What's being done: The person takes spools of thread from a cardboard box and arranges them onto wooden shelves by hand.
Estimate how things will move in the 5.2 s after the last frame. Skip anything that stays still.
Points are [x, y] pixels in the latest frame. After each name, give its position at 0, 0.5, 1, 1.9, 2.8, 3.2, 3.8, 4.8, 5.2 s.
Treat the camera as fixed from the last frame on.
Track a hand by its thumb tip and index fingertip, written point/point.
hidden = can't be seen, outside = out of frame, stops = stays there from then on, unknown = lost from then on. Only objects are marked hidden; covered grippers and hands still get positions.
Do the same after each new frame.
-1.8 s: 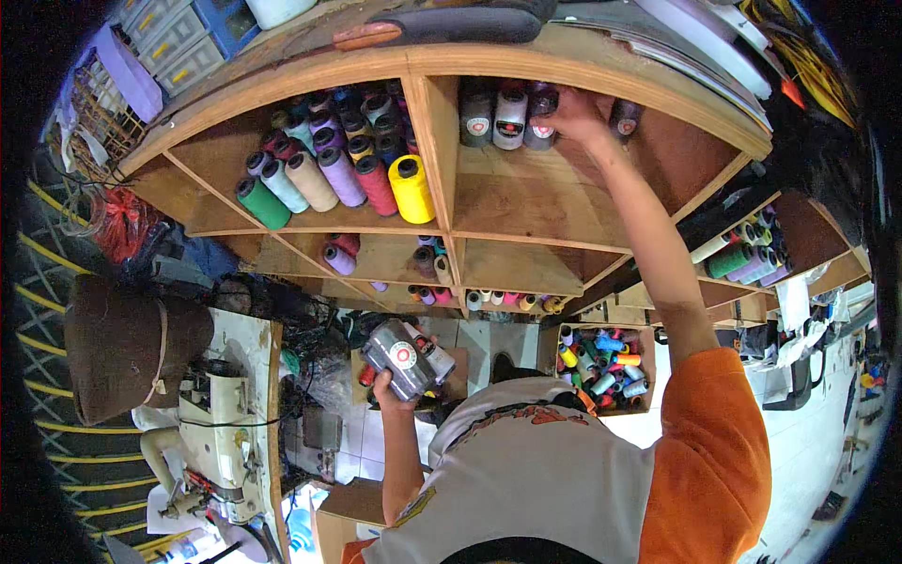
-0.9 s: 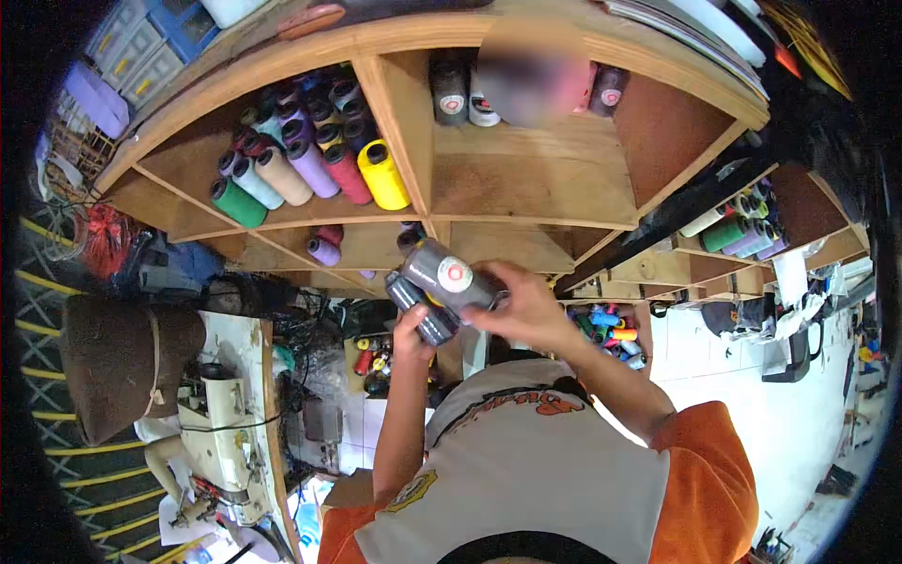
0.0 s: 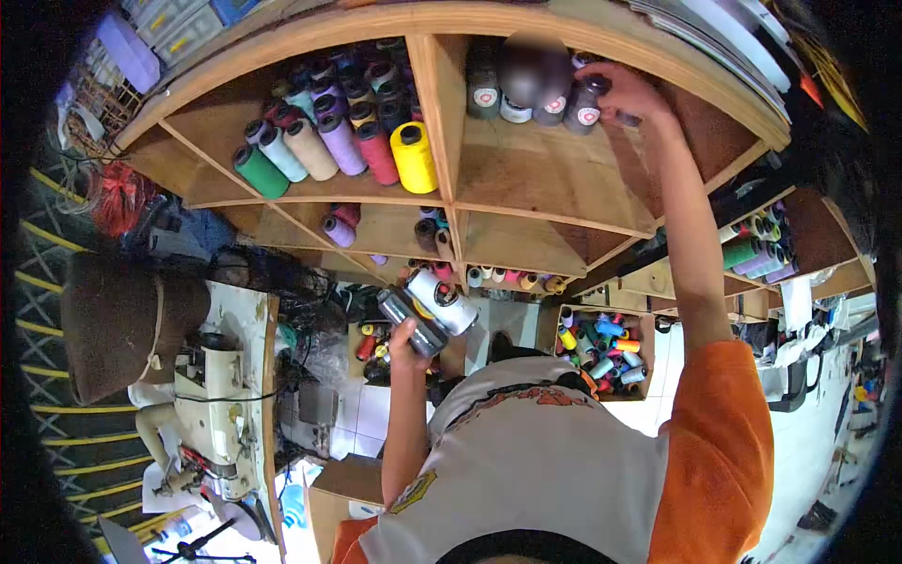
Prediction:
white thread spool with black label: [441, 302] [465, 281] [534, 267] [625, 112] hidden hidden hidden hidden hidden
black thread spool with yellow label: [411, 323] [425, 297] [477, 287] [453, 298] [551, 244] [663, 124] [642, 123] hidden hidden
left hand: [408, 319]/[415, 297] [424, 297]/[433, 266] [500, 301]/[490, 225] [480, 299]/[470, 264] [558, 285]/[534, 237] [558, 284]/[525, 214] [494, 285]/[464, 233] [394, 378]/[392, 377] [400, 364]/[392, 353]
right hand: [601, 105]/[575, 74] [597, 148]/[593, 125] [532, 306]/[532, 280] [597, 127]/[624, 120] [583, 251]/[573, 210] [672, 132]/[665, 96] [642, 90]/[639, 70] [422, 353]/[419, 341] [415, 340]/[404, 326]

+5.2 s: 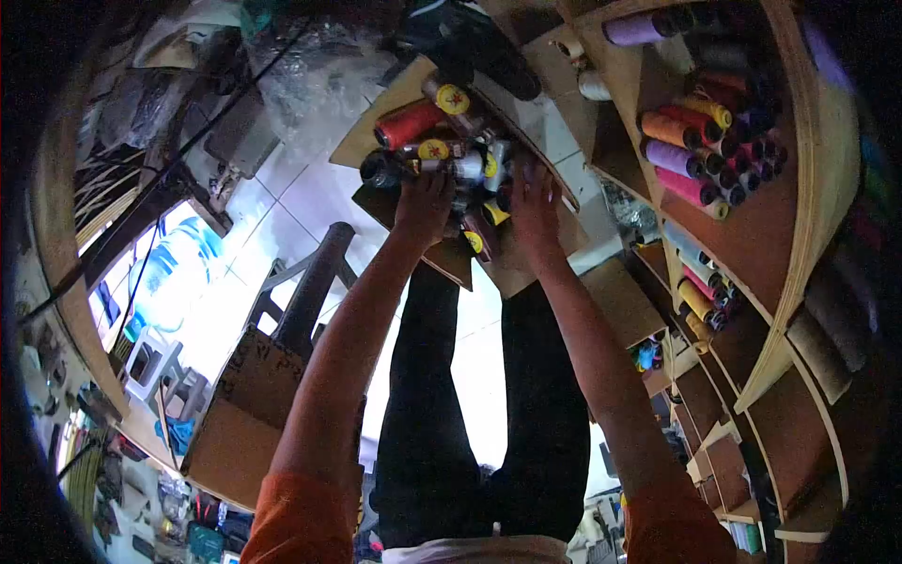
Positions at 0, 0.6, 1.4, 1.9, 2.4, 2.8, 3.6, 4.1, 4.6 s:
lilac thread spool with number 8 label: [525, 179] [511, 174] [658, 265] hidden hidden hidden hidden hidden hidden
red thread spool with yellow label: hidden hidden [619, 322] outside hidden hidden hidden hidden hidden
dark gray wrapped thread spool: hidden hidden [521, 245] [679, 517] hidden hidden hidden hidden hidden
brown thread spool with yellow label: hidden hidden [466, 274] outside hidden hidden hidden hidden hidden
left hand: [448, 208]/[451, 176] [471, 211]/[486, 195] [487, 284]/[503, 202] outside/[658, 521] unknown
right hand: [515, 200]/[525, 163] [514, 203]/[503, 186] [620, 350]/[645, 263] unknown

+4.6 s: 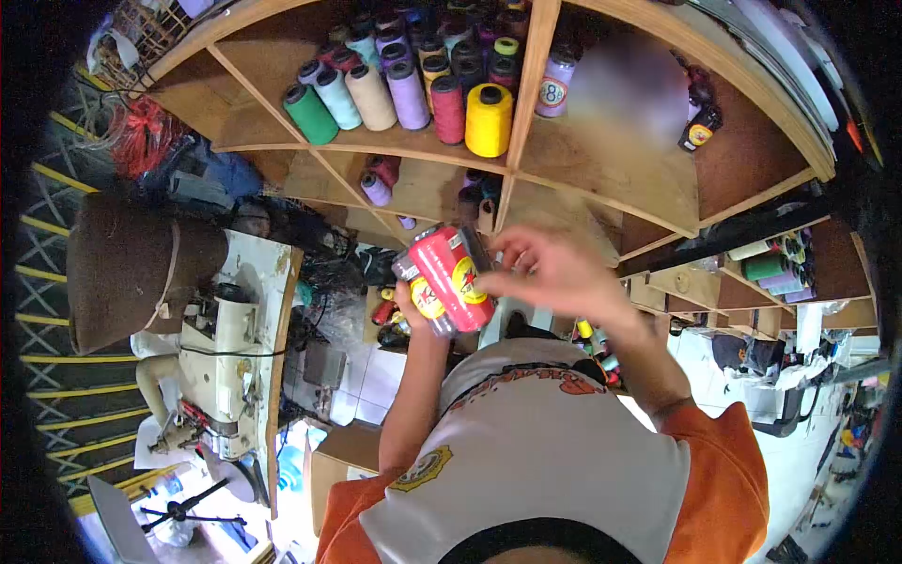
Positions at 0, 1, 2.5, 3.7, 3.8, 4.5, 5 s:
red thread spool with yellow label: [454, 279] [593, 94] hidden [590, 97] stops
dark gray wrapped thread spool: [476, 251] [458, 271] [495, 240] [626, 108] stops
brown thread spool with yellow label: [423, 296] [428, 303] [463, 278] [496, 287] [496, 287] [538, 243] [672, 128]
left hand: [379, 285]/[433, 244] [395, 295]/[433, 254] [452, 266]/[465, 231] [505, 278]/[499, 241] [506, 279]/[501, 241] [525, 247]/[518, 194] [582, 286]/[566, 217]
right hand: [485, 289]/[501, 255] [606, 97]/[586, 72] [520, 268]/[524, 237] [636, 116]/[630, 79] [639, 115]/[632, 76] [582, 253]/[556, 262] [687, 133]/[678, 102]

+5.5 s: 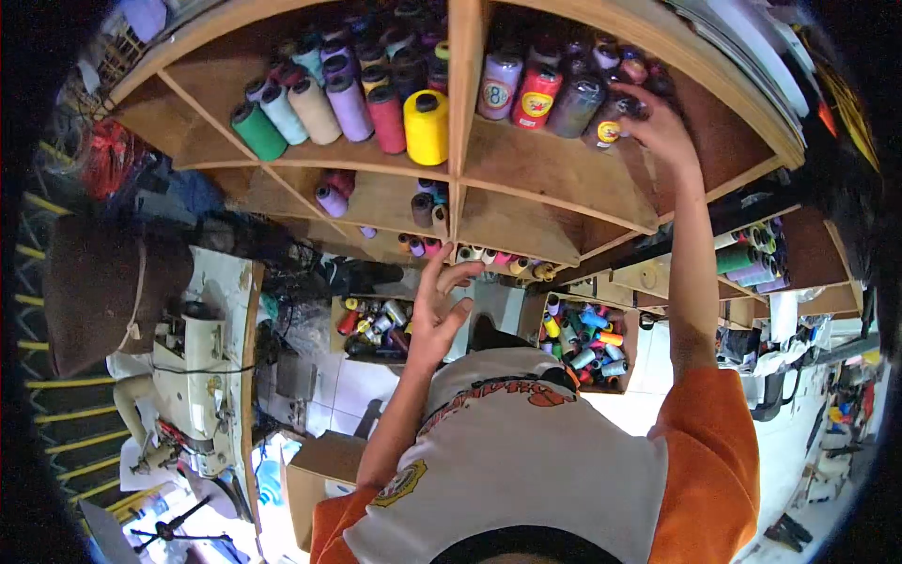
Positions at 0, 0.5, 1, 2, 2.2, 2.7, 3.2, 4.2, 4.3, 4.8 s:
brown thread spool with yellow label: hidden hidden [400, 339] [400, 339] [398, 340] [395, 332] [390, 321] [415, 268] [422, 269] [659, 155]
red thread spool with blue label: [347, 321] [347, 321] [347, 321] [344, 329] [345, 332] [351, 324] [366, 320] [382, 294] [384, 295] [421, 310]
mauve wrapped thread spool: hidden hidden hidden hidden hidden [343, 331] [353, 329] [361, 304] [355, 304] [381, 308]
left hand: [470, 305]/[449, 245] [418, 335]/[422, 317] [363, 327]/[349, 323] [363, 319]/[351, 308] [371, 325]/[351, 310] [335, 332]/[341, 326] [340, 341]/[349, 319] [342, 314]/[368, 276] [334, 317]/[363, 272] [354, 326]/[384, 268]
right hand: [625, 123]/[615, 90] [602, 150]/[611, 133] [386, 325]/[389, 309] [389, 326]/[393, 322] [397, 345]/[402, 339] [389, 353]/[393, 333] [384, 333]/[372, 315] [398, 301]/[399, 276] [408, 304]/[408, 266] [641, 162]/[666, 162]

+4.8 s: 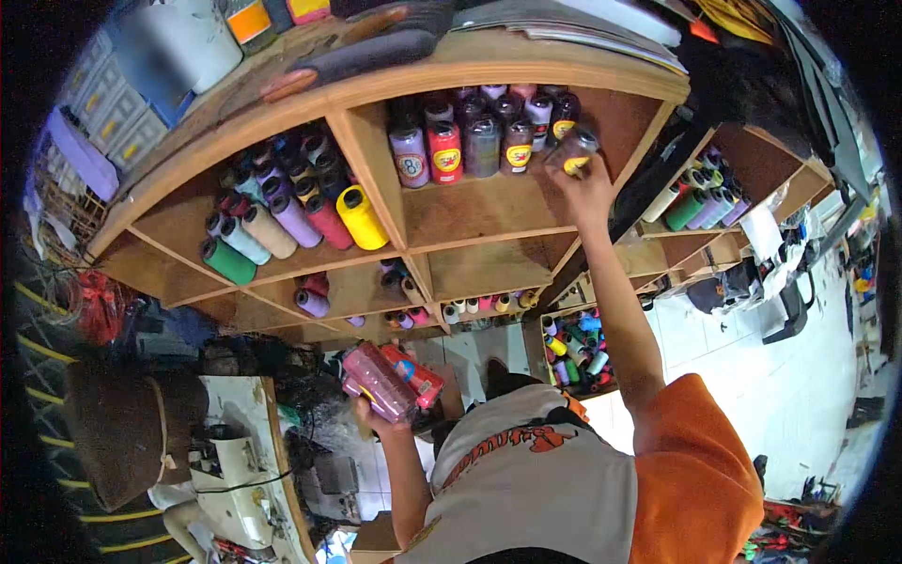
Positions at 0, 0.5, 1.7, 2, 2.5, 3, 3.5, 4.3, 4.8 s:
brown thread spool with yellow label: [571, 154] [548, 143] [543, 144] [543, 144] [543, 144] [543, 144] [553, 144] [545, 143] [545, 143]
maroon thread spool with yellow label: hidden hidden [580, 141] [581, 126] [593, 124] [567, 175] [571, 174] [572, 180] [579, 136]
red thread spool with blue label: [413, 374] [408, 374] [448, 314] [443, 319] [436, 323] [433, 322] [432, 326] [420, 326] [415, 327]
mauve wrapped thread spool: [378, 382] [371, 382] [413, 333] [412, 338] [406, 341] [403, 342] [401, 344] [394, 345] [390, 344]
left hand: [359, 404]/[370, 348] [356, 403]/[363, 352] [404, 336]/[409, 300] [401, 342]/[408, 309] [394, 344]/[401, 313] [394, 344]/[400, 314] [391, 347]/[396, 318] [384, 347]/[387, 321] [380, 347]/[380, 315]
right hand: [555, 168]/[578, 157] [539, 164]/[556, 140] [602, 157]/[591, 107] [586, 136]/[589, 113] [585, 109]/[587, 89] [578, 175]/[564, 142] [549, 134]/[555, 109] [579, 174]/[582, 153] [566, 130]/[567, 102]

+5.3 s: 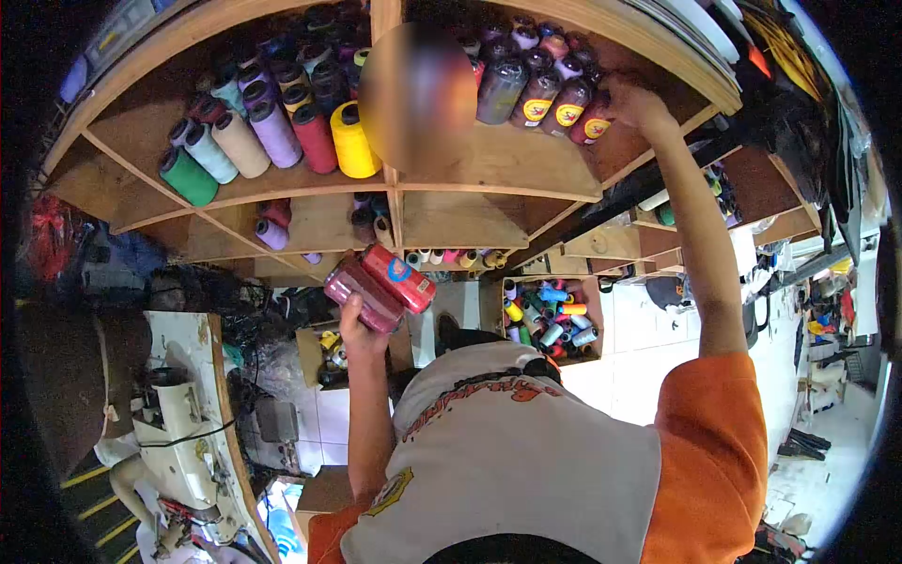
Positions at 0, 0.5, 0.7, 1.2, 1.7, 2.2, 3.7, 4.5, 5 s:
red thread spool with blue label: [397, 278] [415, 279] [418, 278] [430, 279] [435, 272] [433, 106] [423, 115] [423, 115] hidden
mauve wrapped thread spool: [362, 295] [376, 295] [380, 292] [391, 294] [392, 291] [372, 306] [471, 109] [460, 120] hidden
left hand: [354, 297]/[357, 264] [367, 295]/[377, 263] [372, 293]/[376, 263] [381, 292]/[389, 259] [389, 293]/[387, 249] [371, 302]/[367, 268] [410, 272]/[376, 248] [346, 369]/[341, 365] [349, 374]/[340, 367]
right hand: [599, 114]/[599, 88] [581, 137]/[597, 149] [586, 134]/[597, 147] [586, 140]/[595, 148] [453, 303]/[457, 276] [422, 138]/[453, 122] [480, 109]/[475, 68] [472, 119]/[470, 77] [377, 335]/[375, 326]

